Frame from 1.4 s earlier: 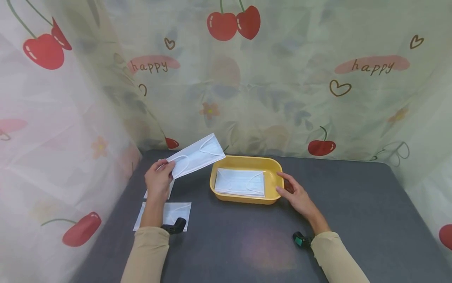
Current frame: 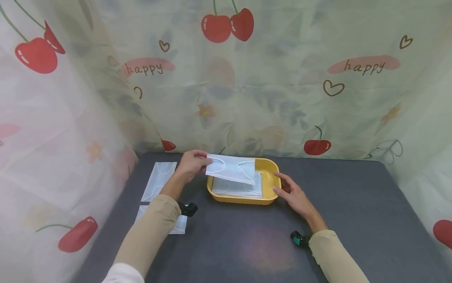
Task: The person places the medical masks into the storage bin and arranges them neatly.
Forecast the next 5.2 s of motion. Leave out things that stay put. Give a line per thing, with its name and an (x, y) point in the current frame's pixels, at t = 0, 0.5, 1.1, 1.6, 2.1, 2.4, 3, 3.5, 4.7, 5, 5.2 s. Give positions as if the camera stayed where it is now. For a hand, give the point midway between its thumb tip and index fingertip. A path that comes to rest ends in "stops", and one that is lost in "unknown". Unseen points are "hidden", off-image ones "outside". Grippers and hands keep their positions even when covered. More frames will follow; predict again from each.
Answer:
light blue medical mask: (231, 168) (236, 176) (238, 179) (237, 180) stops
left hand: (212, 157) (218, 162) (221, 166) (220, 165) (216, 159) (212, 156) (209, 158) (198, 163) (168, 171) (159, 177) (157, 180)

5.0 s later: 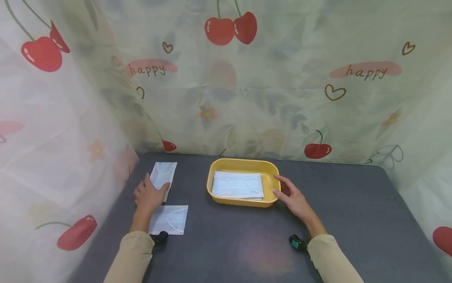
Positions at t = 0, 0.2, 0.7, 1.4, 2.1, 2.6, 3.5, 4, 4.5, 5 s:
light blue medical mask: (162, 178) (162, 178) (162, 178) (160, 181) (161, 173) (161, 170) (169, 165) (178, 162) (184, 160) (190, 157)
left hand: (160, 177) (157, 180) (153, 187) (155, 191) (147, 177) (145, 170) (150, 164) (157, 160) (161, 157) (167, 154)

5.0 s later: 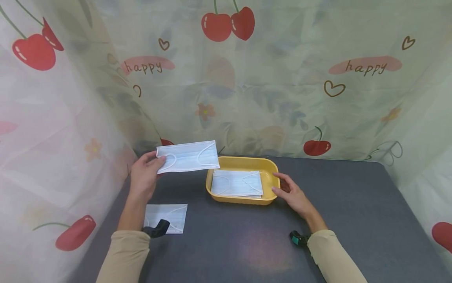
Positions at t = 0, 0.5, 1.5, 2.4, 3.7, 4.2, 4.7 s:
light blue medical mask: (188, 156) (195, 155) (208, 154) (228, 163) (238, 177) (238, 179) (237, 181)
left hand: (165, 153) (172, 150) (188, 147) (209, 153) (221, 164) stops

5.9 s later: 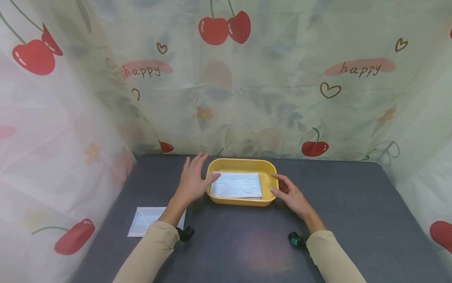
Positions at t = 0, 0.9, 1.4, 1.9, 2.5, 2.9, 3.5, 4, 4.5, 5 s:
light blue medical mask: (155, 221) (155, 221) (155, 221) (155, 221) (155, 221) (155, 221) (157, 222) (158, 221) (161, 218) (161, 208)

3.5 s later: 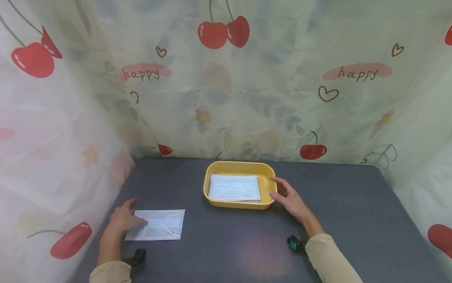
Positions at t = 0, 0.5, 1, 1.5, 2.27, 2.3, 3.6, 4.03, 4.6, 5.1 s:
light blue medical mask: (155, 225) (156, 224) (159, 221) (159, 210) (162, 189) (163, 189) (181, 170) (189, 166) (204, 164) (215, 167)
left hand: (144, 207) (143, 209) (145, 206) (143, 198) (146, 179) (146, 178) (164, 161) (172, 158) (187, 156) (200, 157)

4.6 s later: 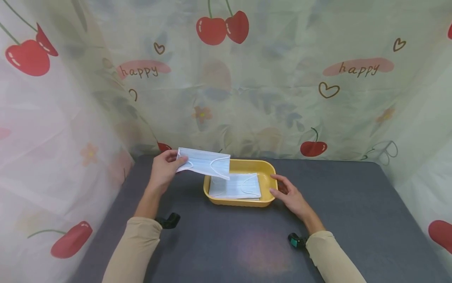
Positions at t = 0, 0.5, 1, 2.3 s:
light blue medical mask: (203, 163) (215, 165) (228, 170) (235, 182)
left hand: (187, 155) (200, 155) (213, 160) (219, 168)

